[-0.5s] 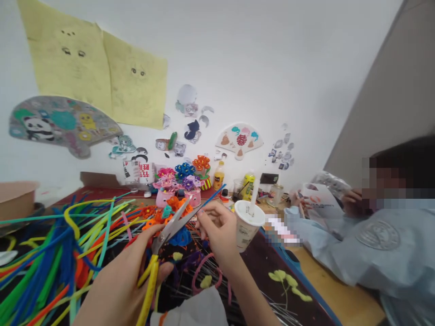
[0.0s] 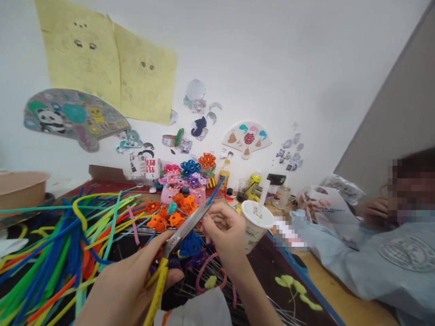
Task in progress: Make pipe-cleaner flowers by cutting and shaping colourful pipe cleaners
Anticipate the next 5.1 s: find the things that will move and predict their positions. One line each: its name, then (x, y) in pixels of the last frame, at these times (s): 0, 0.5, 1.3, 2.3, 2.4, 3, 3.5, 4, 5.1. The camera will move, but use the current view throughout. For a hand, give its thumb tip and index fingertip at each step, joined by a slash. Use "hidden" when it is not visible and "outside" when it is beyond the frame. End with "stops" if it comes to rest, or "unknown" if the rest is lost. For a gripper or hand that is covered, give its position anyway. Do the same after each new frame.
blue pipe-cleaner flower with stem: (203, 215) (199, 215) (198, 212) (197, 214) (196, 215) (192, 218) (194, 217) (189, 217) (197, 210)
left hand: (170, 262)/(175, 237) (176, 264)/(182, 242) (178, 255)/(175, 232) (160, 258)/(168, 239) (162, 257)/(168, 242) (171, 272)/(170, 251) (169, 263)/(173, 239) (165, 256)/(171, 236) unknown
right hand: (200, 217)/(205, 223) (197, 214)/(199, 219) (198, 215)/(202, 221) (194, 220)/(196, 227) (193, 220)/(195, 228) (189, 225)/(191, 234) (191, 221)/(190, 232) (187, 222)/(186, 231) (194, 214)/(198, 221)

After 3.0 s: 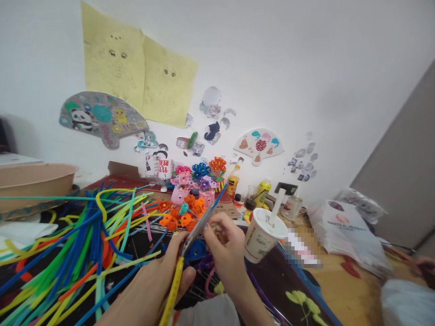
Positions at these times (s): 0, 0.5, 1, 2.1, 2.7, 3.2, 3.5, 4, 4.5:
blue pipe-cleaner flower with stem: (207, 219) (210, 219) (206, 218) (213, 212) (212, 215) (208, 227) (207, 225) stops
left hand: (184, 270)/(183, 250) (182, 262)/(185, 238) (179, 254)/(184, 235) unknown
right hand: (204, 226)/(206, 235) (207, 222)/(205, 232) (204, 222)/(202, 231) (211, 215)/(213, 223) (210, 220)/(209, 229) (206, 228)/(201, 237) (204, 229)/(199, 239) (205, 231)/(201, 244) (205, 231)/(202, 243)

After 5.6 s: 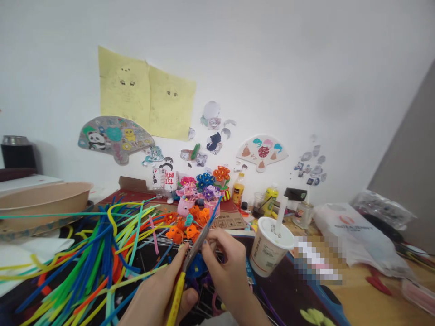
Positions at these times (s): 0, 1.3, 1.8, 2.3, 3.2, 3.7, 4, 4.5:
blue pipe-cleaner flower with stem: (205, 235) (205, 236) (204, 239) (200, 241) stops
left hand: (187, 281)/(193, 246) (191, 275)/(193, 248) (190, 283)/(195, 245) (190, 274)/(194, 251) (192, 277)/(192, 251) (193, 275)/(196, 251) (193, 275)/(198, 260) (189, 285)/(192, 248)
right hand: (206, 243)/(201, 251) (201, 240)/(203, 245) (200, 247)/(205, 253) (197, 250)/(201, 261) (195, 250)/(200, 259) (195, 252)/(198, 261) (196, 249)/(197, 254) (200, 246)/(202, 252)

